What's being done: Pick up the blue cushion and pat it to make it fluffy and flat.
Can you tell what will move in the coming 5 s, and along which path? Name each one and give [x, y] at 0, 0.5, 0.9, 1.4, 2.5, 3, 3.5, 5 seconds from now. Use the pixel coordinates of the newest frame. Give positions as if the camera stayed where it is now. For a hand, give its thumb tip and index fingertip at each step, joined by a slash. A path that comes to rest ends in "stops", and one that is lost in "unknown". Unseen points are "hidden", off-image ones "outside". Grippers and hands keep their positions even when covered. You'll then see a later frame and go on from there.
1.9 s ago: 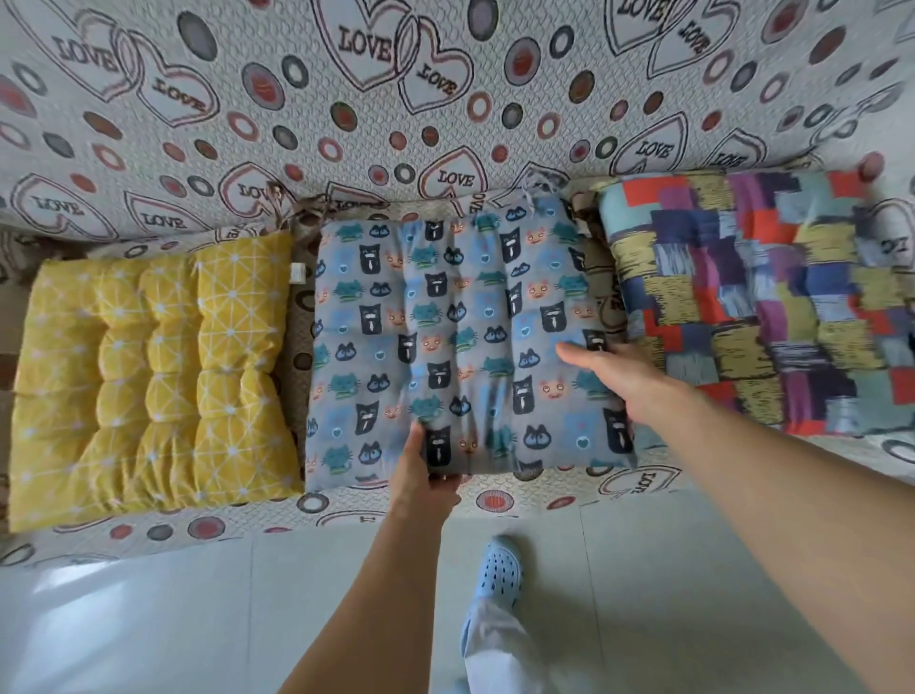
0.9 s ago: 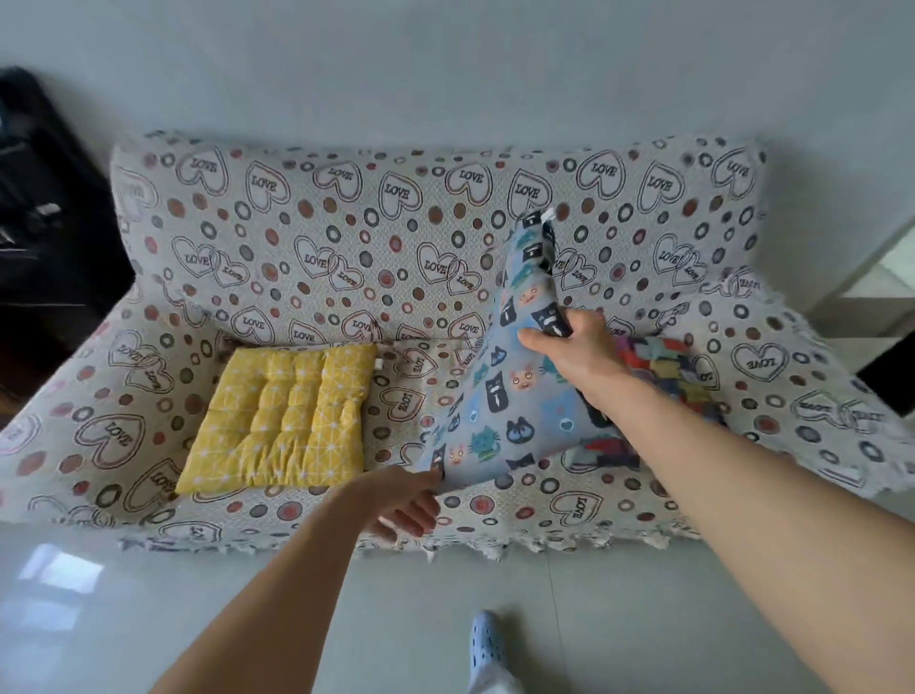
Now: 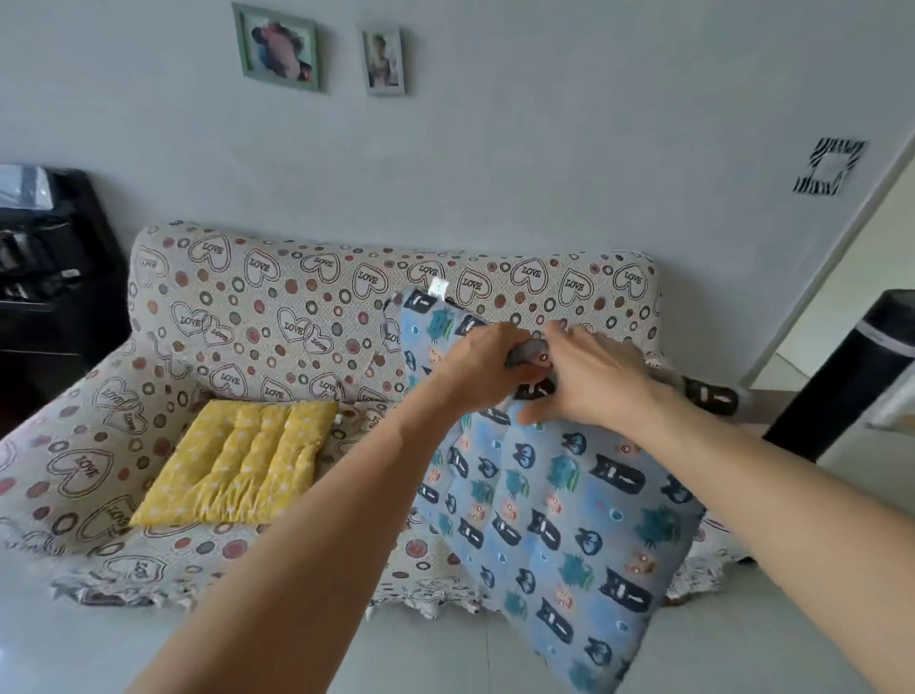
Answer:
blue cat-print cushion: [540, 479] [572, 423] [534, 419] [483, 400] [437, 415] [470, 410] [488, 414] [488, 471]
left hand: [539, 365]/[525, 364] [435, 303]/[419, 277] [392, 351]/[417, 354] [483, 414]/[491, 423] unknown
right hand: [515, 419]/[553, 336] [566, 324]/[607, 337] [505, 283]/[514, 297] [481, 291]/[493, 304] [456, 305]/[461, 315] [479, 314]/[482, 323] [504, 313]/[505, 322] [425, 320]/[430, 331]

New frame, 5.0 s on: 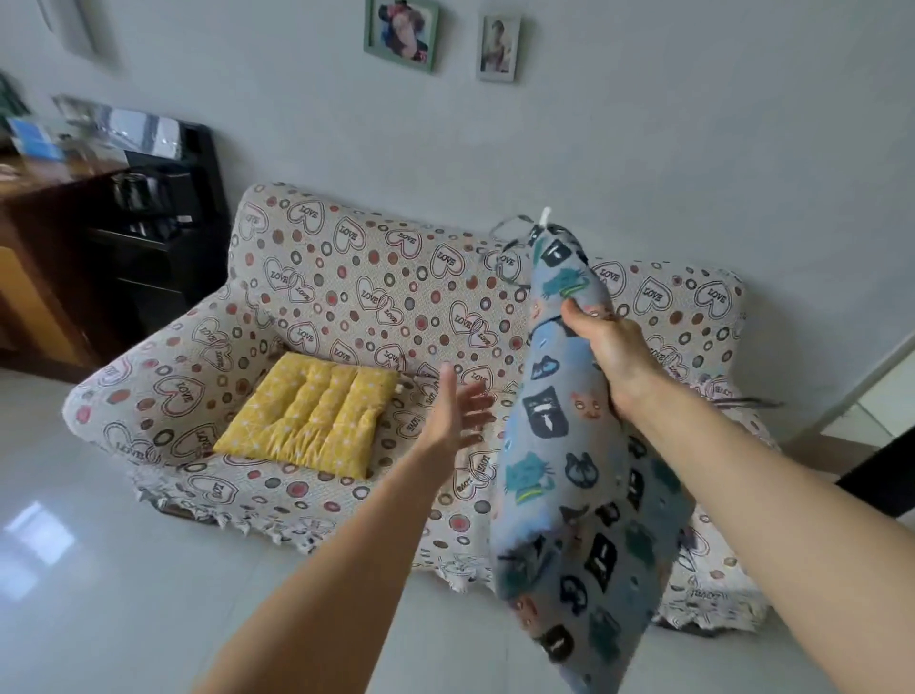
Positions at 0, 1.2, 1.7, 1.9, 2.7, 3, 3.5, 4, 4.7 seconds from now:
blue cat-print cushion: [579, 458] [611, 428] [558, 427] [612, 428] [571, 358] [591, 399] [588, 442] [521, 440] [542, 471]
left hand: [451, 369]/[492, 396] [474, 357]/[520, 389] unknown
right hand: [553, 305]/[550, 316] [578, 295]/[576, 304] [545, 307]/[540, 316] [623, 319]/[623, 327] [602, 286]/[602, 308] [619, 299]/[623, 311] [594, 337]/[592, 345] [607, 342]/[600, 351] [566, 371]/[572, 379]

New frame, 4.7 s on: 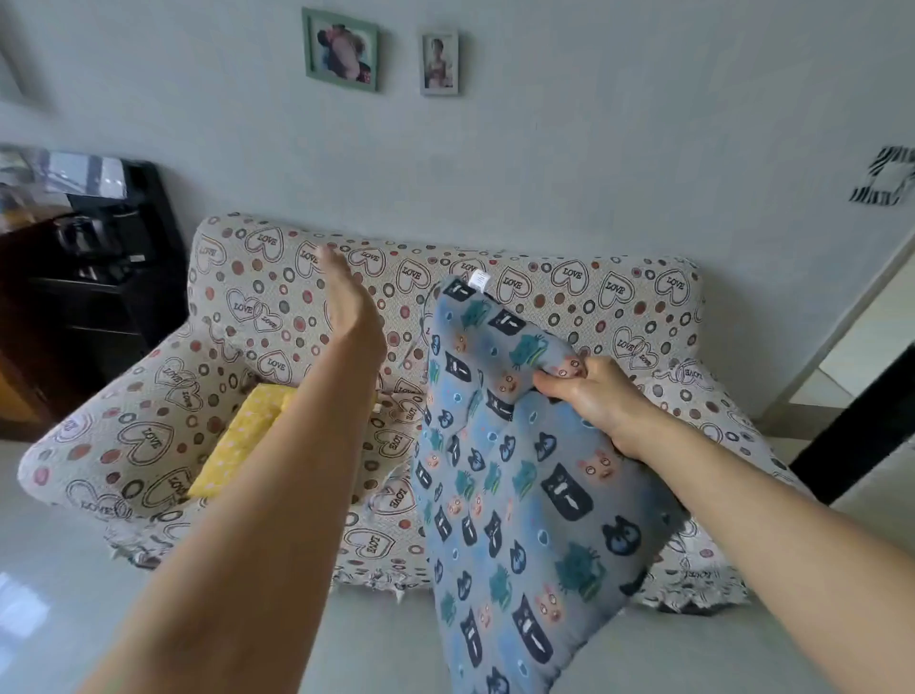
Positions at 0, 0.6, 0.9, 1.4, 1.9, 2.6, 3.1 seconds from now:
blue cat-print cushion: [515, 479] [558, 498] [562, 512] [538, 418] [526, 405] [496, 390] [490, 350]
left hand: [320, 251]/[336, 257] [570, 339]/[561, 326] [574, 347]/[544, 380] [518, 339]/[553, 331] [519, 309]/[559, 286] [464, 321]/[479, 288] [446, 297]/[451, 253]
right hand: [528, 377]/[534, 384] [540, 388]/[542, 396] [532, 415]/[528, 403] [596, 392]/[585, 381] [621, 310]/[588, 307] [592, 314]/[580, 309] [559, 360]/[525, 356]

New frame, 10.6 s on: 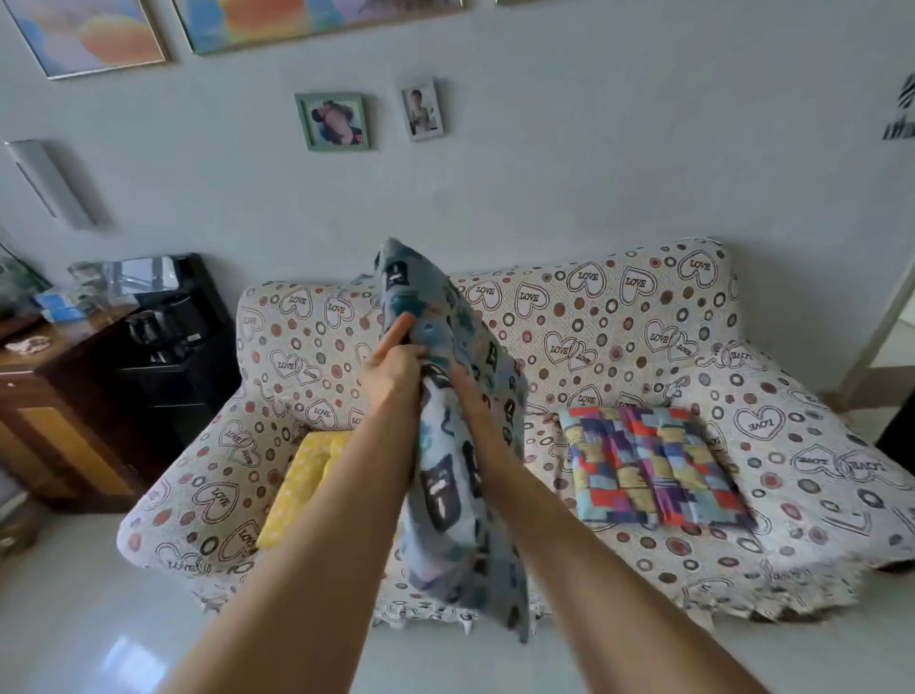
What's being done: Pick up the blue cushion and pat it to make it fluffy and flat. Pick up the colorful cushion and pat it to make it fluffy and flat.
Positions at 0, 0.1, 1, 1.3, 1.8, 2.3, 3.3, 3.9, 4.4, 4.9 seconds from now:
blue cat-print cushion: hidden [453, 444] [536, 469] [537, 438] [542, 460] [558, 480] [493, 441] [493, 471] [492, 487] [489, 477]

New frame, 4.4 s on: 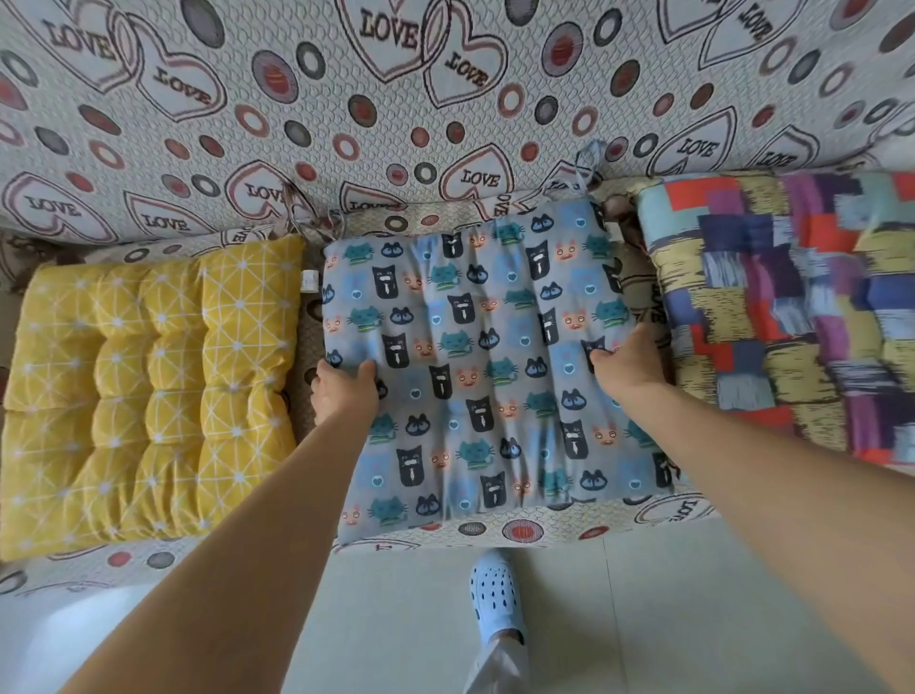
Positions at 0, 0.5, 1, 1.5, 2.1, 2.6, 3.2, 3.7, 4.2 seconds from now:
blue cat-print cushion: [483, 369] [482, 364] [464, 366] stops
colorful patchwork cushion: [793, 315] [793, 315] [793, 315] [793, 315] [688, 315] [711, 317] [799, 354] outside outside
left hand: [367, 358]/[330, 364] [406, 389]/[368, 368] [646, 398]/[636, 380] [865, 443]/[866, 461] [814, 403]/[772, 433] [843, 398]/[791, 442] outside unknown
right hand: [593, 349]/[633, 336] [615, 387]/[654, 336] [815, 408]/[798, 388] outside outside outside unknown

